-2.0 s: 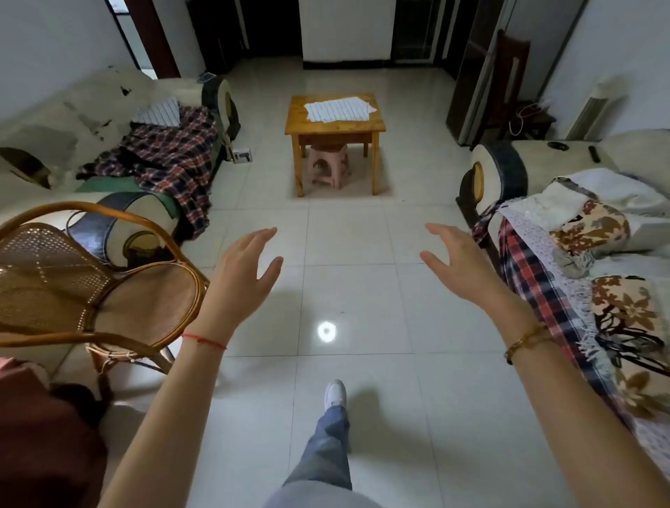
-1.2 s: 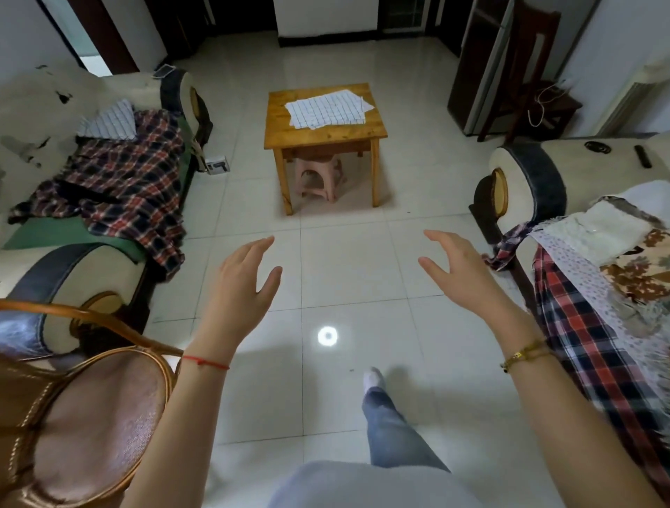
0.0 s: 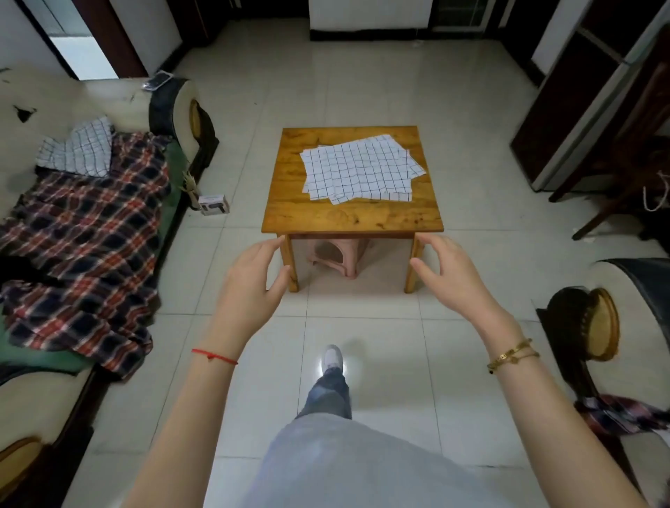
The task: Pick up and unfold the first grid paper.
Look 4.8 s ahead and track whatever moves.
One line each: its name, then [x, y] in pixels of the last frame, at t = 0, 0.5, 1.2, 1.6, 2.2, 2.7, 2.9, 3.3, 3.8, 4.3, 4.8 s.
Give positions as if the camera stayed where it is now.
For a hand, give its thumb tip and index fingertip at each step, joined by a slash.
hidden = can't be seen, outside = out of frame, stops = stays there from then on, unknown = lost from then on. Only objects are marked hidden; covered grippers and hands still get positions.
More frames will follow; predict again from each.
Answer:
white grid-patterned sheet: [356, 169] [356, 169] [356, 169] [356, 169] [356, 169] [353, 167] [350, 160] [341, 135] [356, 117] [345, 104] [338, 97]
left hand: [288, 267]/[282, 237] [299, 147]/[297, 129] [316, 134]/[316, 123] [307, 161]/[308, 151] [301, 185]/[308, 178] [308, 179]/[310, 175] [318, 157]/[317, 159] [328, 117]/[327, 119] [316, 74]/[315, 72] [298, 43]/[296, 42] [288, 31]/[290, 33]
right hand: [414, 259]/[417, 234] [387, 156]/[391, 142] [381, 139]/[383, 133] [344, 156]/[344, 152] [311, 192]/[317, 188] [318, 178]/[318, 177] [318, 160]/[325, 158] [341, 106]/[341, 112] [368, 48]/[367, 54] [384, 25]/[382, 32] [388, 29]/[386, 35]

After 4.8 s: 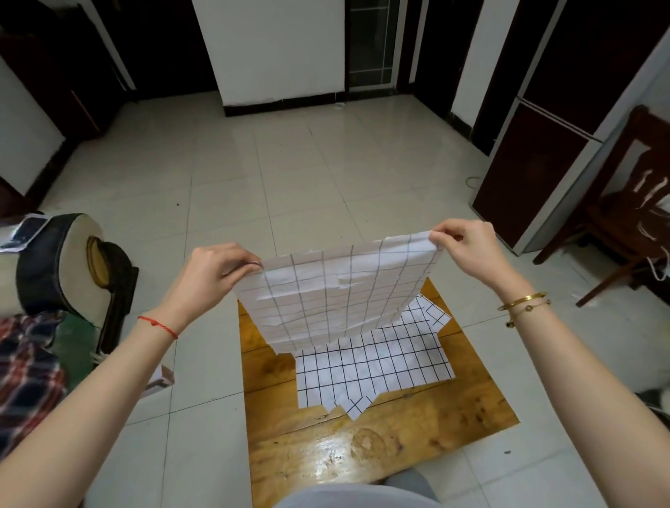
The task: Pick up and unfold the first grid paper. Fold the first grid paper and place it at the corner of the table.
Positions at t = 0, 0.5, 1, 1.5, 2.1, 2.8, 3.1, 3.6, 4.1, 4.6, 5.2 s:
white grid-patterned sheet: [337, 291] [349, 284] [357, 309] [359, 330] [360, 343] [358, 353] [359, 354] [359, 360] [361, 357] stops
left hand: [257, 268]/[259, 266] [276, 254]/[278, 253] [296, 241]/[297, 243] [291, 271]/[297, 271] [306, 334]/[314, 330] [313, 381]/[321, 369] [299, 338]/[298, 346] [298, 338]/[300, 342] [310, 337]/[296, 324] [303, 323]/[299, 333] [303, 328]/[302, 331]
right hand: [433, 233]/[430, 241] [450, 221]/[447, 225] [413, 216]/[414, 222] [398, 244]/[394, 245] [409, 300]/[404, 303] [408, 326]/[409, 331] [395, 306]/[397, 308] [387, 302]/[391, 303] [388, 296]/[393, 287] [343, 319]/[337, 313] [343, 310]/[343, 309]

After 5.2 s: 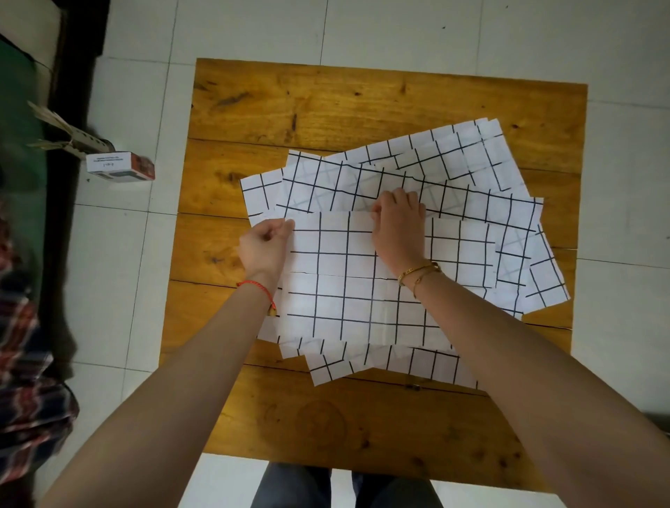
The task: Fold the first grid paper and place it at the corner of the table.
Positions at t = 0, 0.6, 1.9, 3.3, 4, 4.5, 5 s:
white grid-patterned sheet: [381, 280] [377, 280] [386, 284] [384, 300] [376, 303] stops
left hand: [289, 220]/[288, 223] [309, 254]/[304, 217] [303, 265]/[282, 248] [390, 322]/[380, 267] [347, 285]/[346, 237] [350, 276]/[346, 230] [348, 276]/[347, 236]
right hand: [378, 212]/[379, 209] [330, 249]/[324, 218] [430, 269]/[440, 236] [396, 300]/[395, 270] [371, 288]/[369, 256] [380, 268]/[384, 238] [382, 276]/[385, 246]

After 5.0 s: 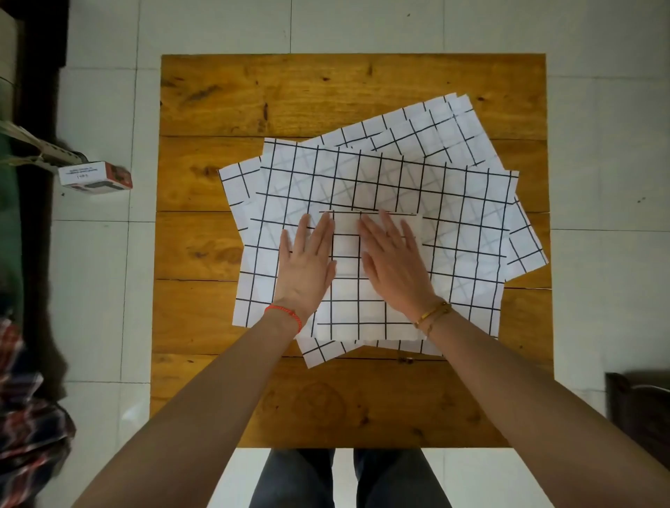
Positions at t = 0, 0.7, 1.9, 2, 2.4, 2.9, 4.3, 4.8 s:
left hand: [333, 257]/[327, 217] [317, 369]/[317, 335] [317, 286]/[307, 272] [315, 288]/[306, 266] [308, 277]/[305, 278] [319, 283]/[317, 251] [322, 366]/[317, 326] [327, 355]/[320, 329]
right hand: [365, 253]/[365, 225] [351, 262]/[352, 231] [416, 278]/[427, 268] [420, 278]/[428, 259] [428, 272]/[428, 283] [397, 266]/[396, 247] [371, 350]/[361, 320] [406, 311]/[399, 304]

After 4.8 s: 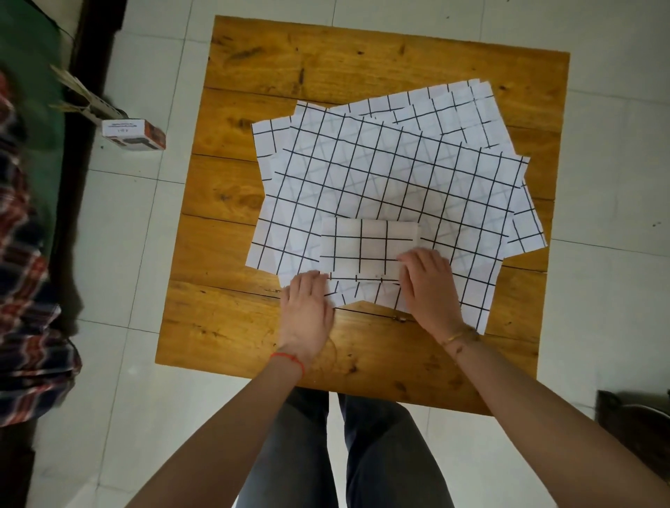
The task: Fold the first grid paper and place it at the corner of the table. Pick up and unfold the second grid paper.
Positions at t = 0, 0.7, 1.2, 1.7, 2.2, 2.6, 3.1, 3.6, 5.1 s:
white grid-patterned sheet: [368, 248] [368, 253] [329, 238] [241, 293] [203, 311] [205, 311] [199, 312] stops
white grid-patterned sheet: [387, 206] [387, 206] [387, 206] [387, 206] [387, 206] [387, 206] [387, 206] [387, 215] [420, 233]
left hand: [327, 300]/[324, 277] [327, 266]/[322, 267] [312, 235]/[301, 251] [209, 289]/[200, 274] [163, 322]/[158, 293] [165, 320]/[154, 291] [222, 285]/[226, 254] [260, 280]/[276, 251] [333, 246]/[328, 263]
right hand: [405, 266]/[399, 262] [380, 226]/[380, 221] [349, 234]/[348, 229] [261, 288]/[264, 291] [215, 306]/[219, 313] [219, 306]/[227, 313] [308, 268]/[313, 265] [337, 279]/[341, 270] [407, 305]/[417, 258]

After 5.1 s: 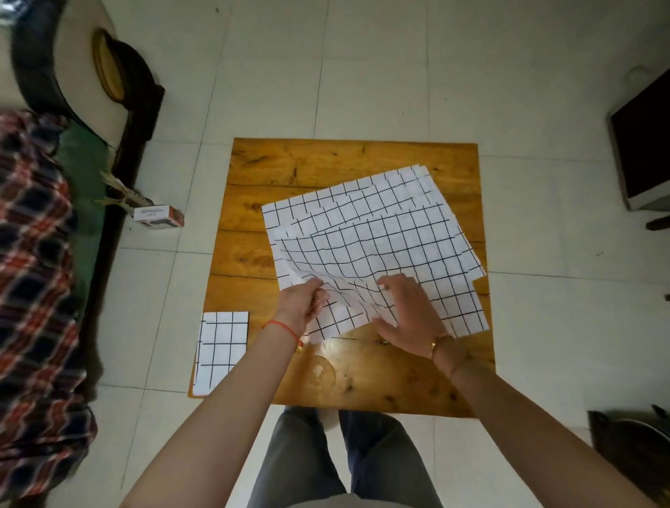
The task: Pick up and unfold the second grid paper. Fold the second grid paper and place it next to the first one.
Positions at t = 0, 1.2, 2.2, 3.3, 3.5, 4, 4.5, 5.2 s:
white grid-patterned sheet: [382, 270] [384, 233] [356, 220] [348, 259] [347, 261] [348, 274] [349, 280] [346, 281]
left hand: [323, 283]/[320, 294] [309, 219]/[297, 197] [186, 160]/[160, 195] [270, 159]/[272, 164] [273, 185]/[275, 187] [278, 279]/[287, 272] [292, 310]/[299, 300] [312, 262]/[306, 237]
right hand: [374, 317]/[378, 285] [440, 174]/[441, 199] [544, 173]/[536, 194] [451, 164]/[451, 177] [445, 185]/[445, 197] [421, 273]/[415, 274] [405, 301]/[400, 297] [333, 257]/[335, 236]

